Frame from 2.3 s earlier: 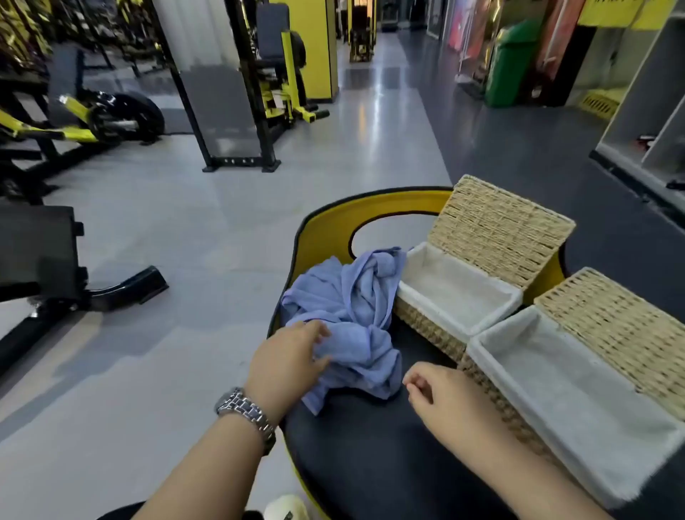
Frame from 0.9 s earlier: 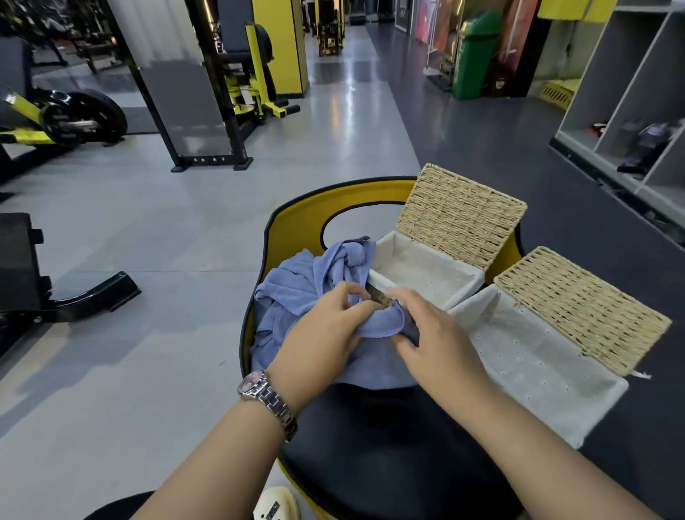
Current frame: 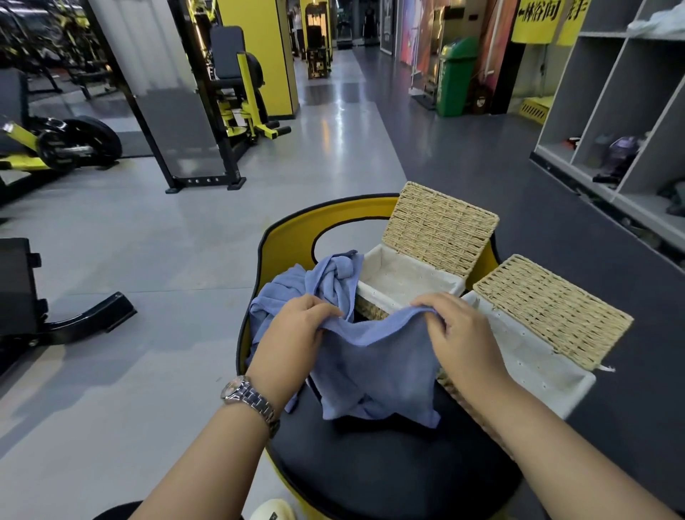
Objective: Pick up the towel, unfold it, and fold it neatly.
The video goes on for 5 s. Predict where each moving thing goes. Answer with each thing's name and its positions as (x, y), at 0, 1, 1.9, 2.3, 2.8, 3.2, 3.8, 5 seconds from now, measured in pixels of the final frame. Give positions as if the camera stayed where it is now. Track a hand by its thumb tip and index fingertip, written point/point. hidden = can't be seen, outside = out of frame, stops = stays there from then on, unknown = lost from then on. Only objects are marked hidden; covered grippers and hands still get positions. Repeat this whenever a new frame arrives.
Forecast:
blue towel: (377, 367) (435, 368) (450, 399) (392, 417) (391, 428) (429, 417) (471, 382) (414, 379)
left hand: (314, 324)/(339, 316) (164, 302)/(188, 290) (395, 265)/(396, 267) (401, 321)/(389, 318) (385, 328)/(406, 313) (418, 351)/(415, 346) (446, 426)/(435, 413) (277, 319)/(265, 318)
right hand: (433, 314)/(413, 304) outside (471, 262)/(485, 289) (416, 307)/(420, 334) (404, 331)/(409, 327) (436, 312)/(427, 310) (493, 280)/(484, 270) (556, 298)/(535, 270)

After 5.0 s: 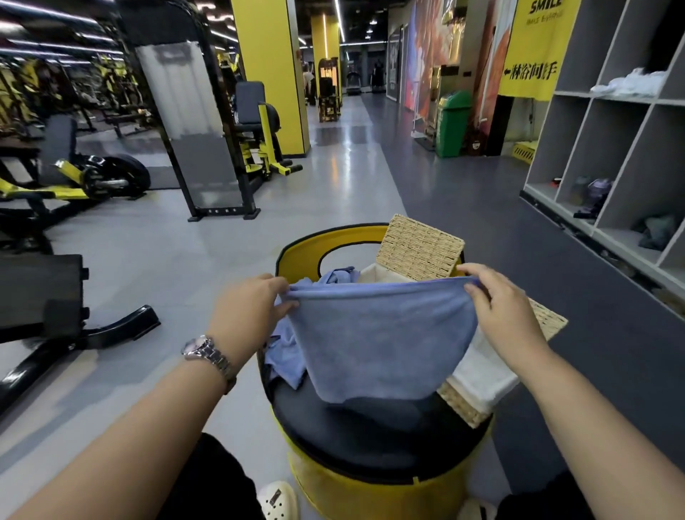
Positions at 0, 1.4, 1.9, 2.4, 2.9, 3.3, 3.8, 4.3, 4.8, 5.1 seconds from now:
blue towel: (380, 338) (360, 434) (346, 383) (345, 380) (347, 396) (347, 402) (340, 400) (360, 386) (378, 395) (365, 407)
left hand: (294, 298)/(286, 298) (244, 367)/(251, 352) (275, 328)/(275, 325) (276, 352)/(280, 346) (275, 421)/(285, 415) (259, 437)/(285, 433) (292, 381)/(280, 388) (343, 358)/(345, 350) (366, 406)/(372, 403) (334, 400)/(349, 390)
right hand: (469, 286)/(458, 270) (483, 349)/(476, 338) (414, 323)/(408, 323) (410, 334)/(404, 334) (423, 403)/(414, 407) (425, 416)/(406, 421) (366, 410)/(358, 416) (336, 382)/(347, 376) (406, 395)/(397, 374) (397, 406)/(398, 414)

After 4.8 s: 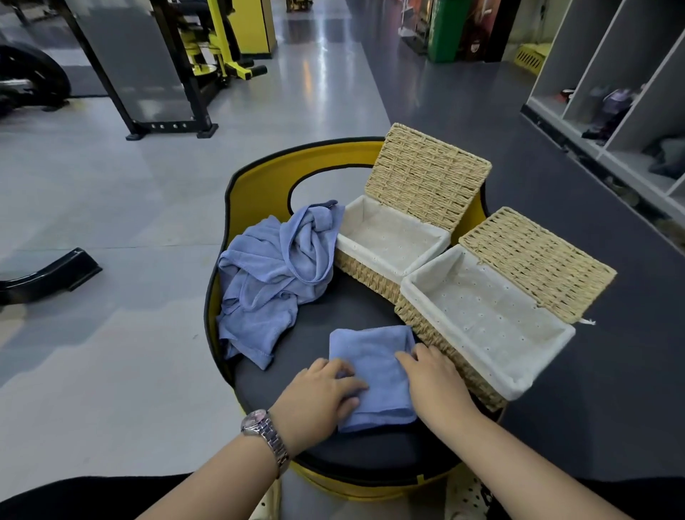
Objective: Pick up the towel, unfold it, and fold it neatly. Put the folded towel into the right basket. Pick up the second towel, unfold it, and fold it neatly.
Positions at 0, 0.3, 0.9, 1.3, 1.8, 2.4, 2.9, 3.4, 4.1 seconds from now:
blue towel: (375, 375) (356, 392) (354, 402) (349, 384) (352, 407) (498, 287) (476, 248) (468, 255) (443, 266)
left hand: (360, 397)/(367, 385) (316, 385)/(335, 370) (327, 402)/(316, 371) (307, 387)/(318, 370) (328, 429)/(323, 375) (436, 349)/(422, 327) (437, 288)/(436, 267) (438, 289)/(436, 271) (392, 263)/(390, 265)
right hand: (410, 373)/(398, 344) (400, 390)/(400, 397) (379, 384)/(385, 326) (410, 366)/(397, 357) (384, 422)/(374, 363) (494, 317)/(477, 298) (478, 277)/(461, 268) (474, 284)/(465, 284) (431, 277)/(425, 276)

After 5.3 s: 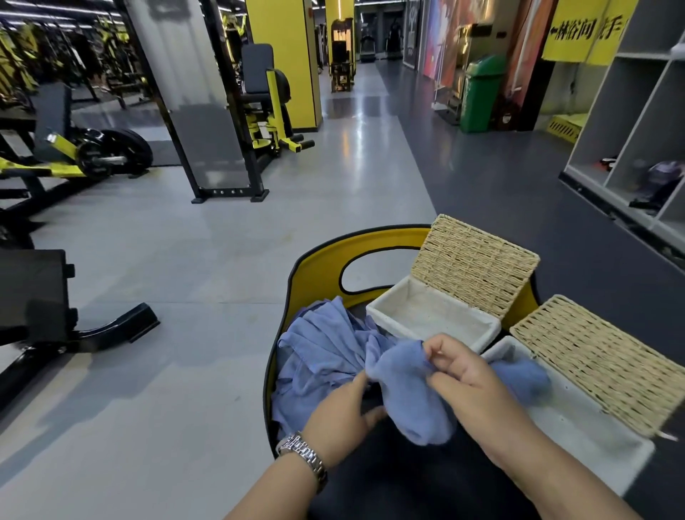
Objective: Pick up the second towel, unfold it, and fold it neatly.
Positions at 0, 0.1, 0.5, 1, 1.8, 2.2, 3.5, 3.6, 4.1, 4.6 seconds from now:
blue towel: (401, 381) (410, 412) (414, 456) (416, 468) (384, 447) (388, 379) (362, 429) (363, 427) (385, 435) (379, 431)
left hand: (389, 410)/(386, 381) (378, 400)/(382, 395) (377, 421)/(392, 400) (393, 406)/(389, 402) (327, 366)/(326, 371) (255, 327)/(258, 327) (310, 358)/(302, 386) (313, 356)/(301, 380) (328, 427)/(333, 427) (307, 388)/(297, 392)
right hand: (430, 382)/(413, 368) (429, 414)/(396, 380) (416, 426)/(431, 415) (417, 386)/(412, 373) (427, 386)/(429, 406) (530, 332)/(532, 321) (424, 399)/(425, 394) (428, 398)/(420, 394) (454, 502)/(470, 487) (465, 410)/(464, 403)

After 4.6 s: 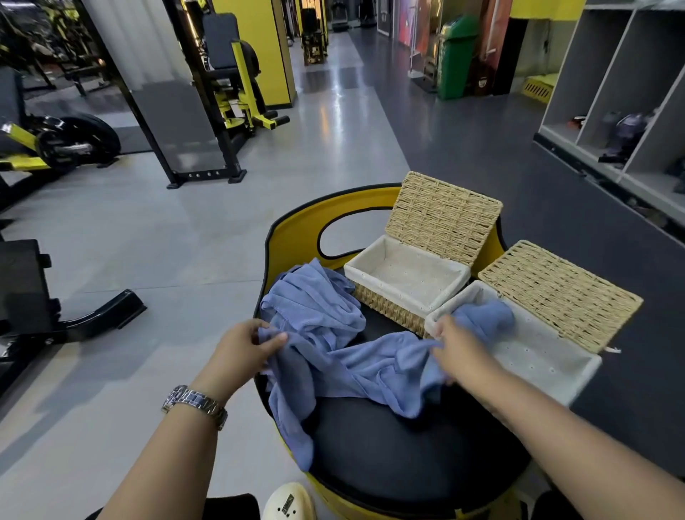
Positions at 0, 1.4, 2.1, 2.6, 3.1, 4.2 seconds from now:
blue towel: (359, 372) (396, 384) (391, 387) (449, 366) (443, 330) (396, 420)
left hand: (286, 336)/(278, 340) (386, 316)/(375, 321) (373, 302)/(385, 289) (392, 361)/(391, 367) (330, 322)/(320, 327) (267, 326)/(257, 332)
right hand: (435, 343)/(433, 338) (387, 318)/(389, 311) (398, 295)/(389, 294) (462, 253)/(448, 244) (557, 247)/(546, 245) (510, 284)/(505, 280)

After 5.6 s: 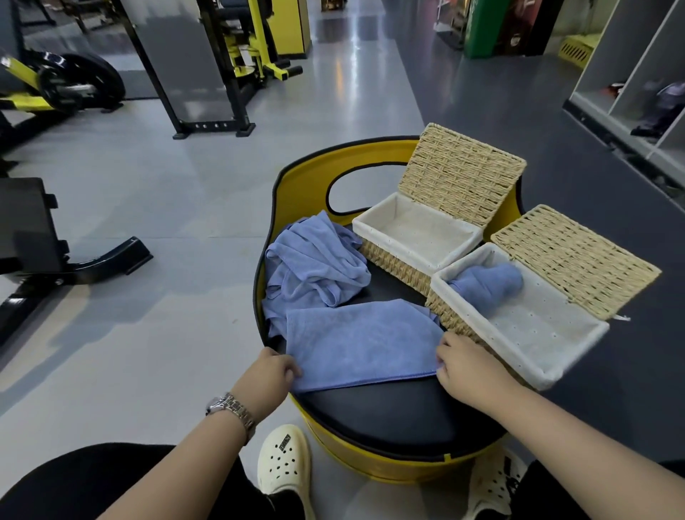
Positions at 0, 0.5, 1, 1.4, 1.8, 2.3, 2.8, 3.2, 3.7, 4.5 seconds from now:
blue towel: (362, 343) (357, 380) (354, 375) (355, 375) (355, 377) (357, 386) (392, 392) (421, 390) (391, 388) (393, 369)
left hand: (291, 372)/(301, 380) (275, 392)/(280, 378) (386, 424)/(413, 407) (388, 428)/(412, 407) (386, 438)/(408, 416) (290, 373)/(267, 373) (362, 386)/(358, 377) (435, 428)/(433, 408) (370, 357)/(364, 354) (352, 362)/(364, 355)
right hand: (441, 361)/(441, 362) (423, 403)/(427, 407) (432, 372)/(423, 364) (440, 356)/(439, 354) (432, 375)/(431, 375) (395, 377)/(397, 380) (377, 349)/(384, 352) (438, 352)/(438, 334) (427, 380)/(441, 358) (437, 354)/(429, 351)

